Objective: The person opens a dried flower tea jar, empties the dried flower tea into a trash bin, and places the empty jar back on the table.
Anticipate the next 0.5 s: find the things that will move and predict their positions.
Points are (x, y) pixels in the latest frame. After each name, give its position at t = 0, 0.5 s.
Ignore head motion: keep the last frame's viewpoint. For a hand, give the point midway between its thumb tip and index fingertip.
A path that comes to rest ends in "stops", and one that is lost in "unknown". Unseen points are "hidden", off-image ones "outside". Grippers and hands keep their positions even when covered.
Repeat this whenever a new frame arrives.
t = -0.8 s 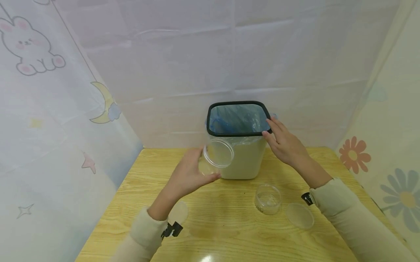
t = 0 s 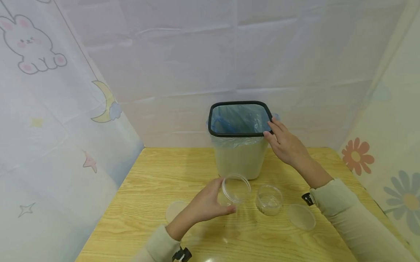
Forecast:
clear plastic jar: (234, 193) (232, 201)
left hand: (237, 193) (235, 202)

